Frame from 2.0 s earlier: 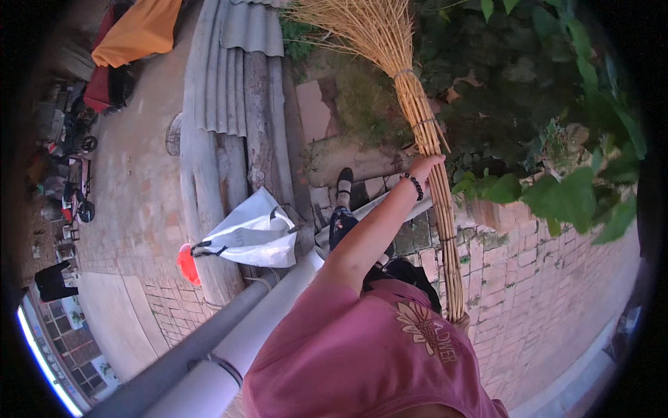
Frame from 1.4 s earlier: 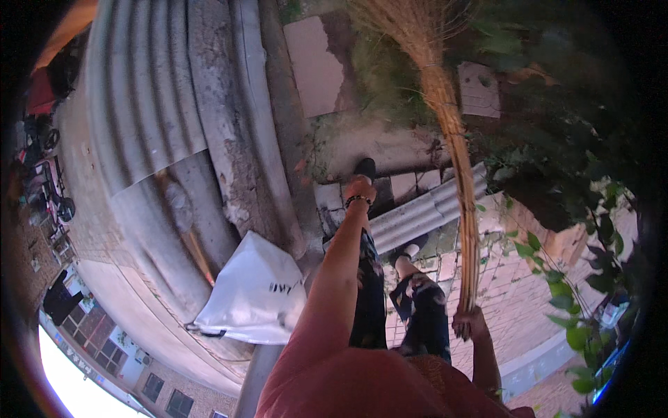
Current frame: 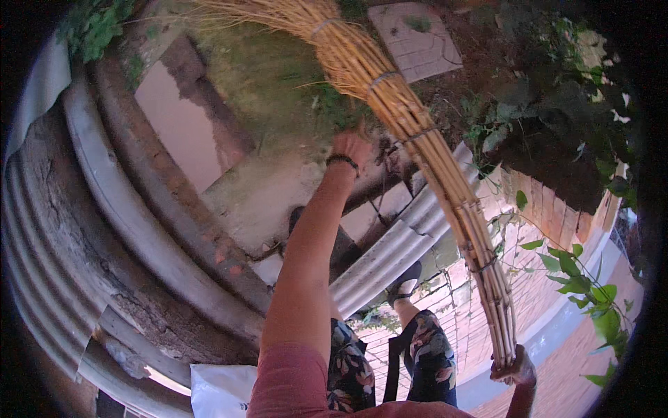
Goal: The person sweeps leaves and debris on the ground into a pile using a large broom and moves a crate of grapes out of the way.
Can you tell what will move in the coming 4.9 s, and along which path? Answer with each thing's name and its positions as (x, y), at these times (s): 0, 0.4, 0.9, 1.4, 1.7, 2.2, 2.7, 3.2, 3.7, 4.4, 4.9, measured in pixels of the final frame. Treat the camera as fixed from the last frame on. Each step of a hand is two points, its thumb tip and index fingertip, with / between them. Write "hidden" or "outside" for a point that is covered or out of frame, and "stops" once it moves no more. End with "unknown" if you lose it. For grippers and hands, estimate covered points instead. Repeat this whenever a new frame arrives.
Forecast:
large bamboo broom: (388, 96) (384, 100) (422, 85) (382, 92) (393, 98) (387, 80) (361, 90) (370, 102) (416, 123) (313, 115) (322, 109)
left hand: (362, 140)/(358, 135) (320, 111)/(314, 106) (395, 168)/(395, 163) (383, 119)/(379, 115) (407, 169)/(403, 166) (349, 144)/(348, 139) (311, 100)/(304, 100) (371, 97)/(361, 94) (444, 203)/(453, 197) (419, 272)/(412, 262) (432, 269)/(424, 258)
right hand: (492, 378)/(497, 361) (489, 388)/(493, 373) (525, 375)/(539, 355) (512, 384)/(519, 367) (519, 365)/(526, 344) (530, 358)/(532, 335) (527, 367)/(527, 351) (515, 370)/(519, 347) (481, 391)/(490, 369) (461, 113)/(480, 94) (479, 120)/(490, 120)

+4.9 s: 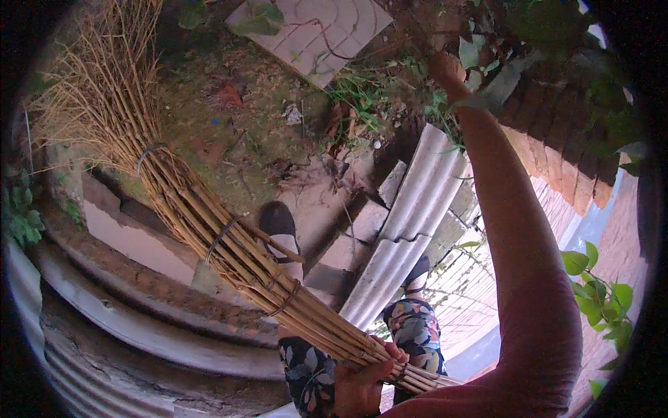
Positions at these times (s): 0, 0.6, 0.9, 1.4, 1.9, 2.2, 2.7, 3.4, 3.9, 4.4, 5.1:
large bamboo broom: (207, 225) (211, 218) (213, 215) (213, 216) (206, 221) (194, 229) (204, 228) (149, 261) (186, 300) (148, 331) (105, 346)
left hand: (390, 364)/(384, 346) (395, 356)/(388, 338) (391, 351)/(381, 333) (399, 358)/(391, 337) (393, 355)/(383, 340) (377, 357)/(369, 340) (362, 349)/(364, 330) outside outside/(421, 411) (458, 390)/(468, 377) outside
right hand: (432, 69)/(446, 61) (429, 100)/(438, 87) (432, 83)/(438, 68) (441, 80)/(442, 76) (445, 135)/(445, 128) (432, 119)/(428, 115) (415, 183)/(416, 168) outside/(445, 394) outside outside unknown

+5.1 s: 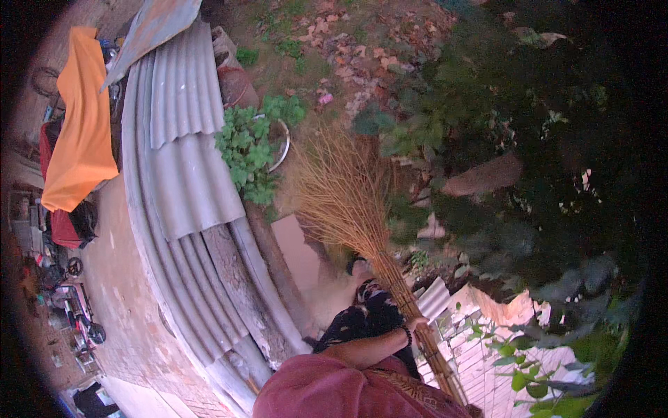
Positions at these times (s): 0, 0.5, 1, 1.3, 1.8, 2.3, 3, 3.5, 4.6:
large bamboo broom: (380, 261) (450, 144) (383, 136) (398, 95) (341, 89) (403, 54) (412, 48) (335, 54) (294, 31)
left hand: (426, 318)/(430, 324) (468, 207)/(470, 211) (409, 198)/(413, 209) (420, 162)/(418, 165) (366, 141)/(369, 148) (416, 99)/(415, 106) (420, 88)/(420, 94) (357, 93)/(358, 100) (312, 60)/(313, 66)
right hand: (460, 402)/(467, 397) (451, 334)/(459, 332) (433, 301)/(443, 299) (405, 230)/(417, 233) (389, 207)/(404, 206) (385, 179)/(396, 190) (378, 129)/(386, 137) (376, 139)/(379, 144) (349, 74)/(355, 82)

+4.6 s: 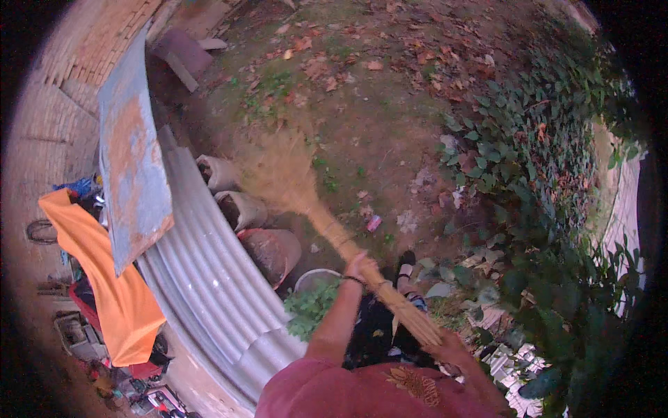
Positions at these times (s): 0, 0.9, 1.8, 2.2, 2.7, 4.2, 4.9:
large bamboo broom: (324, 222) (414, 146) (396, 65) (300, 75) (227, 85) (264, 32) (352, 54)
left hand: (362, 252)/(363, 254) (461, 206)/(457, 210) (425, 126)/(423, 133) (316, 112)/(318, 117) (243, 107)/(246, 111) (266, 47)/(270, 52) (348, 97)/(353, 104)
right hand: (428, 345)/(432, 334) (483, 342)/(486, 333) (363, 231)/(381, 228) (349, 180)/(358, 182) (255, 116)/(264, 121) (263, 57)/(267, 59) (310, 147)/(333, 157)

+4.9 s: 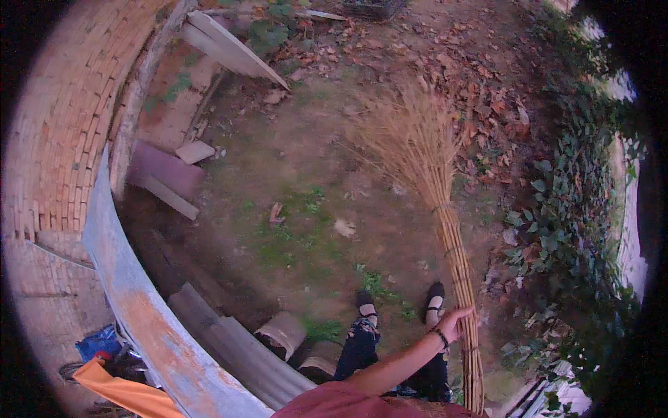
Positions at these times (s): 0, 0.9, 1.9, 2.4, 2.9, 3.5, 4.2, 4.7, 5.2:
large bamboo broom: (447, 222) (269, 161) (350, 209) (416, 242) (371, 275) (390, 283) (469, 233) (397, 312) (541, 206)
left hand: (468, 305)/(471, 308) (303, 189)/(296, 192) (369, 232)/(372, 239) (461, 308)/(461, 308) (413, 298)/(417, 302) (449, 325)/(452, 324) (503, 294)/(499, 297) (426, 319)/(430, 322) (544, 256)/(538, 261)
right hand: (467, 397)/(476, 385) (334, 248)/(320, 256) (437, 350)/(442, 338) (490, 404)/(495, 393) (479, 386)/(488, 373) (512, 399)/(522, 382) (510, 404)/(523, 392) (528, 364)/(536, 349) (536, 389)/(549, 382)

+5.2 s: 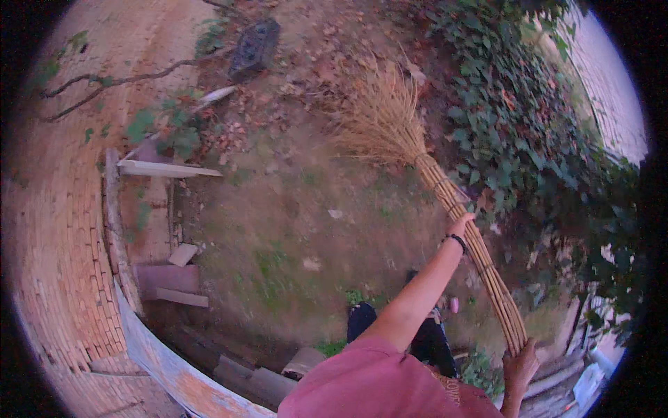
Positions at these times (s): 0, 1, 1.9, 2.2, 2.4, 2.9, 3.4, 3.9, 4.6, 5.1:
large bamboo broom: (434, 178) (253, 140) (275, 138) (239, 127) (255, 109) (288, 127) (256, 113) (278, 125) (309, 126) (255, 121)
left hand: (471, 218)/(469, 224) (284, 160)/(287, 165) (309, 178)/(311, 183) (265, 151)/(269, 155) (277, 137)/(281, 144) (295, 175)/(299, 180) (280, 141)/(282, 148) (287, 160)/(291, 165) (308, 157)/(311, 163) (277, 146)/(279, 151)
right hand: (511, 356)/(526, 346) (297, 212)/(316, 198) (310, 295)/(325, 282) (258, 216)/(276, 204) (241, 205)/(263, 196) (247, 304)/(281, 296) (240, 205)/(261, 201) (266, 275)/(292, 269) (306, 311)/(330, 309) (268, 219)/(283, 207)

